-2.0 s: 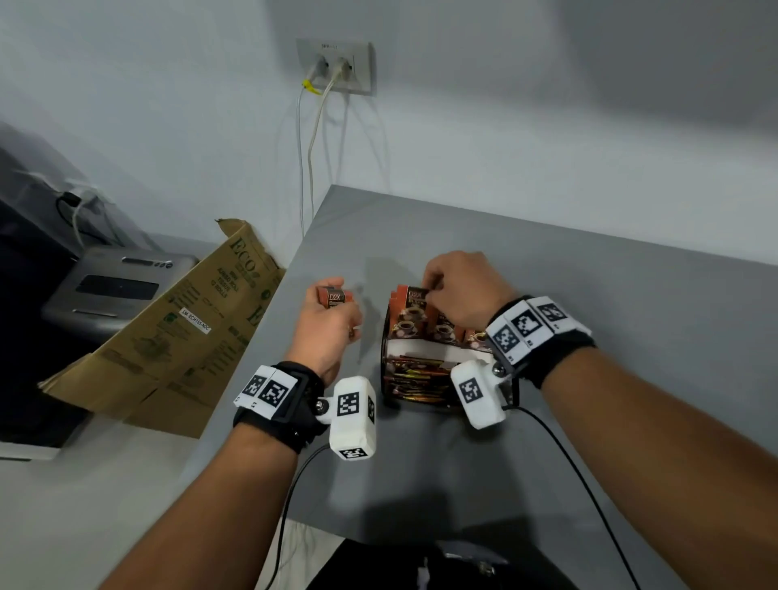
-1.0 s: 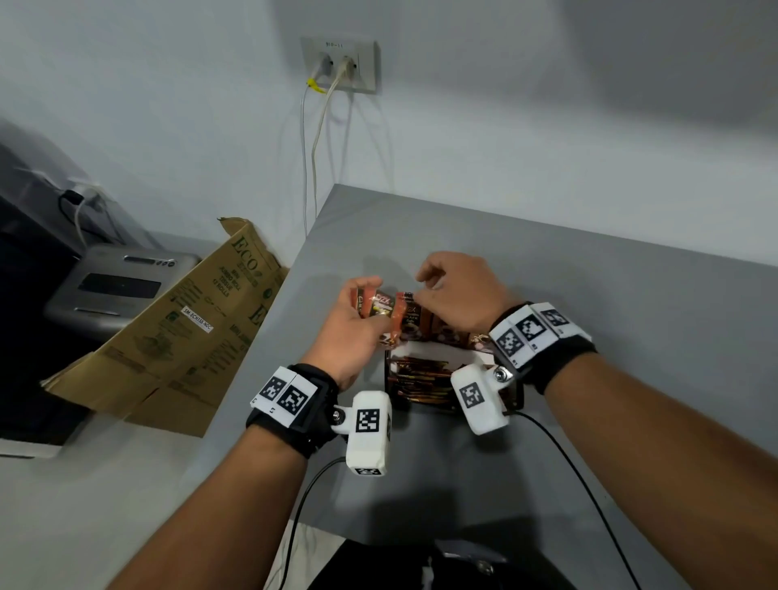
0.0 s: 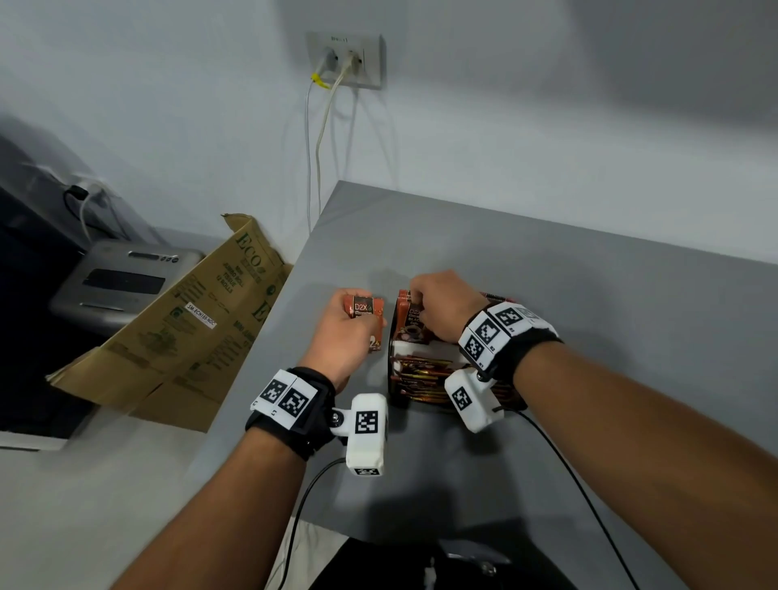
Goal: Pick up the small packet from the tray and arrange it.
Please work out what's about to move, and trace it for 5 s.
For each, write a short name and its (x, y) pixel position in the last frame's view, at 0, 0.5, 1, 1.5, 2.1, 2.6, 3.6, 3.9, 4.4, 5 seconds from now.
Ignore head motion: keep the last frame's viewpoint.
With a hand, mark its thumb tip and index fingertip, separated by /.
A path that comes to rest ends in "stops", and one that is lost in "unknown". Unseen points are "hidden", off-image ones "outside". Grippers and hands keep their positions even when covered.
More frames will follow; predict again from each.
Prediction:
bunch of orange coffee packets: (365, 308) (398, 298) (374, 310) (384, 313) (460, 294) (490, 326) hidden hidden hidden hidden
bunch of orange coffee packets: hidden hidden hidden hidden hidden hidden hidden hidden (476, 367) (504, 341)
left hand: (374, 325)/(375, 301) (417, 318)/(404, 282) (387, 324)/(382, 305) (399, 331)/(392, 308) (451, 321)/(449, 296) (410, 341)/(416, 327) (429, 372)/(435, 356) (430, 366)/(436, 366) (426, 358)/(434, 361) (430, 366)/(438, 351)
right hand: (431, 306)/(418, 306) (431, 294)/(423, 287) (474, 322)/(465, 320) (474, 315)/(474, 312) (469, 303)/(464, 291) (508, 328)/(493, 326) (480, 365)/(475, 355) (479, 365)/(473, 349) (481, 373)/(472, 355) (510, 346)/(514, 328)

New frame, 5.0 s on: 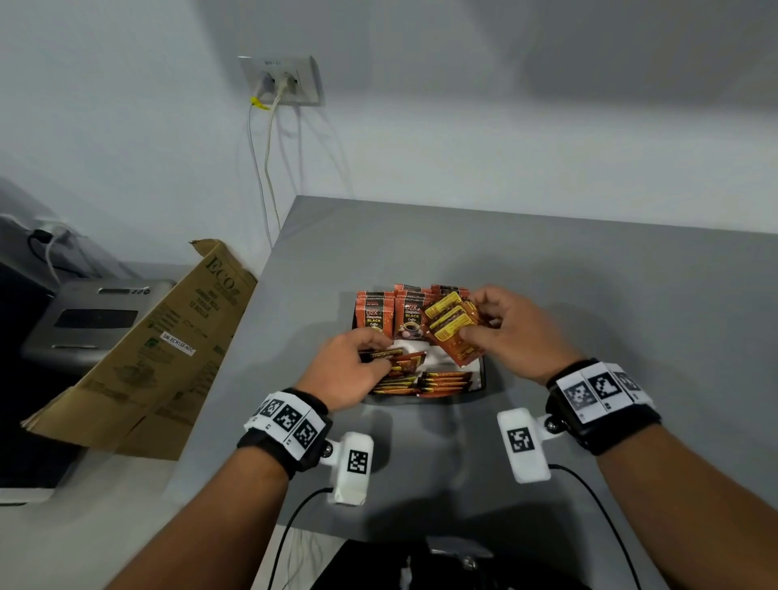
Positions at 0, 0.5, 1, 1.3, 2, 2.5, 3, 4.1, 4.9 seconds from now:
bunch of orange coffee packets: (452, 326) (396, 298) (401, 320) (394, 315) (386, 307) (398, 318) (349, 305) (382, 310) (376, 320)
left hand: (389, 359)/(395, 344) (422, 299)/(431, 278) (412, 307)/(421, 294) (413, 297)/(410, 271) (406, 320)/(403, 284) (413, 317)/(406, 284) (379, 302)/(370, 282) (404, 313)/(401, 289) (387, 288)/(386, 291)
right hand: (458, 329)/(460, 313) (405, 303)/(402, 290) (391, 361)/(378, 278) (405, 328)/(400, 282) (420, 313)/(428, 295) (419, 319)/(409, 301) (429, 332)/(419, 323) (434, 287)/(422, 273) (424, 311)/(418, 306)

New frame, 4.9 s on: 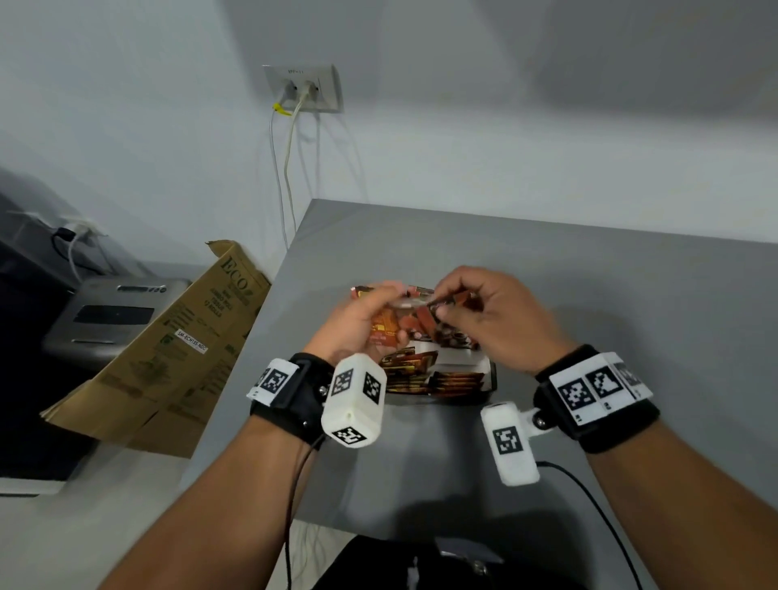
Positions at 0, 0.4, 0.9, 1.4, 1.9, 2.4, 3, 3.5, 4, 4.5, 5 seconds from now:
bunch of orange coffee packets: (391, 319) (398, 315) (396, 314) (389, 309) (380, 311) (421, 320) (410, 336) (405, 323) (374, 313) (354, 317) (382, 311)
left hand: (403, 287)/(401, 291) (406, 307)/(412, 283) (424, 304)/(421, 297) (417, 317)/(406, 284) (382, 321)/(387, 301) (399, 315)/(423, 304) (416, 316)/(439, 308) (426, 334)/(419, 292) (391, 318)/(380, 296) (376, 326)/(369, 307) (404, 337)/(396, 299)
right hand: (439, 310)/(433, 305) (451, 292)/(454, 276) (439, 301)/(432, 289) (448, 311)/(437, 292) (467, 314)/(453, 294) (432, 316)/(429, 289) (400, 388)/(392, 292) (403, 330)/(405, 275) (479, 292)/(473, 291) (480, 312)/(467, 313) (435, 298)/(430, 288)

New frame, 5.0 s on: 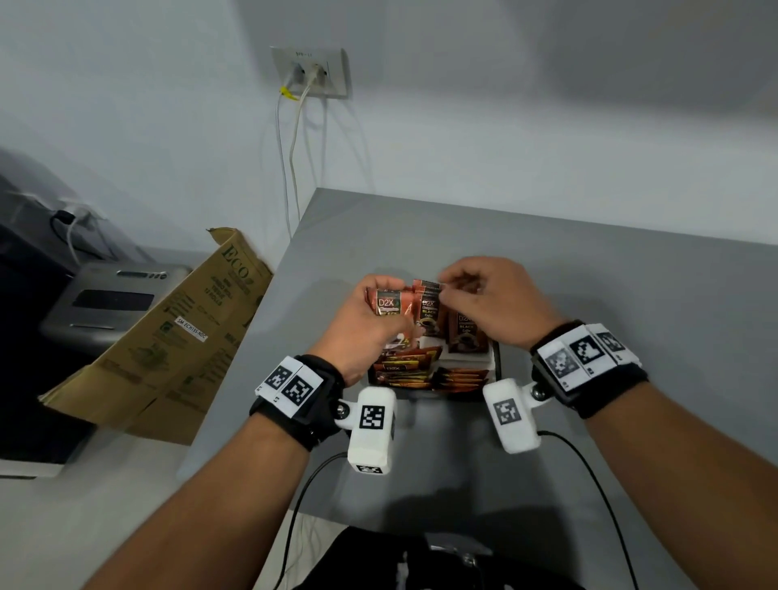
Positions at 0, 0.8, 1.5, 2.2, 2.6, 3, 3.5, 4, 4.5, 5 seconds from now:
bunch of orange coffee packets: (388, 304) (355, 299) (361, 307) (365, 294) (355, 304) (366, 303) (349, 292) (329, 314) (389, 289) (391, 314)
left hand: (410, 331)/(402, 293) (383, 306)/(371, 285) (382, 320)/(380, 300) (393, 300)/(377, 281) (370, 319)/(372, 297) (378, 326)/(381, 295) (379, 302)/(364, 279) (341, 327)/(345, 301) (375, 309)/(358, 282) (356, 328)/(357, 317)
right hand: (443, 293)/(438, 283) (443, 303)/(436, 302) (445, 301)/(433, 302) (432, 282)/(426, 283) (448, 307)/(437, 310) (451, 307)/(441, 309) (416, 279)/(407, 278) (407, 304)/(395, 307) (398, 285)/(392, 280) (408, 301)/(393, 304)

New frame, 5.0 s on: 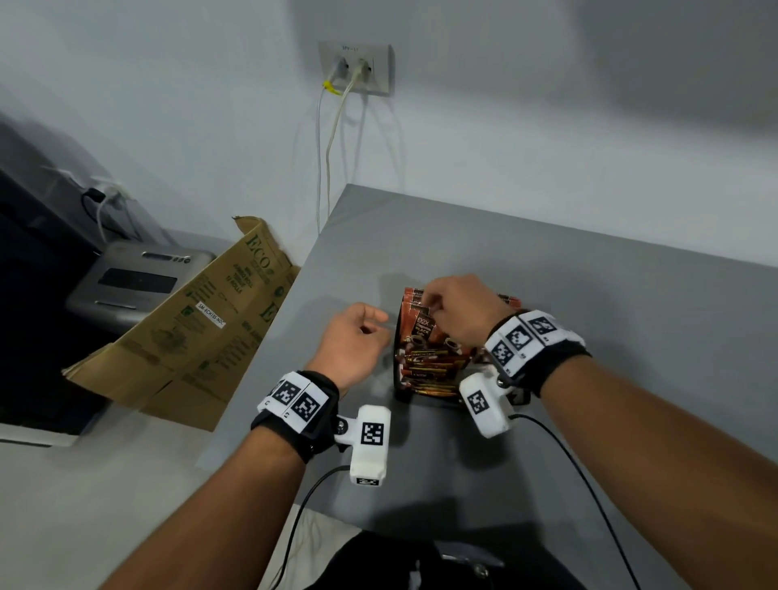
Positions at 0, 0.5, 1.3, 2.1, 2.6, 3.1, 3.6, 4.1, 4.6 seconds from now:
bunch of orange coffee packets: hidden hidden (432, 347) (426, 346) (453, 318) (427, 292) (433, 310) stops
left hand: (385, 330)/(387, 320) (445, 313)/(452, 315) (414, 344)/(432, 323) (412, 360)/(417, 326) (434, 342)/(417, 312) (440, 286)/(471, 275) (449, 270)/(450, 281) (461, 305)/(464, 295) (459, 312)/(460, 297)
right hand: (439, 308)/(423, 309) (434, 337)/(453, 367) (453, 364)/(449, 342) (430, 362)/(430, 352) (467, 320)/(464, 319) (455, 327)/(465, 305) (453, 317)/(462, 321) (463, 341)/(471, 343) (459, 322)/(475, 279)

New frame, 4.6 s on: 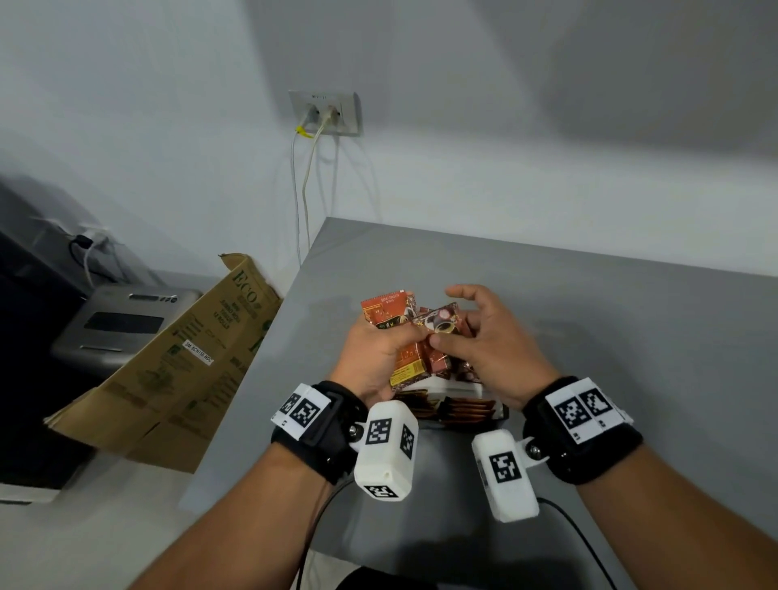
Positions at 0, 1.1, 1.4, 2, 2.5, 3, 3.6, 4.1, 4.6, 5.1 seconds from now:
bunch of orange coffee packets: (399, 331) (391, 322) (386, 315) (361, 305) (389, 319) (399, 337) (391, 321) (392, 316) (397, 330) (411, 329)
small stack of red and black coffee packets: (442, 322) (450, 338) (446, 336) (466, 314) (444, 332) (455, 340) (451, 338) (455, 344) (465, 326) (458, 323)
left hand: (429, 332)/(428, 318) (415, 323)/(413, 305) (384, 286)/(390, 273) (401, 323)/(378, 284) (411, 334)/(411, 296) (424, 349)/(425, 333) (427, 343)/(416, 316) (425, 340)/(404, 311) (395, 327)/(411, 323) (399, 311)/(424, 313)
right hand: (430, 341)/(442, 300) (437, 339)/(432, 329) (432, 335)/(428, 331) (455, 322)/(465, 298) (438, 323)/(431, 314) (452, 337)/(446, 313) (448, 333)/(438, 321) (451, 337)/(441, 327) (464, 319)/(452, 309) (456, 314)/(442, 303)

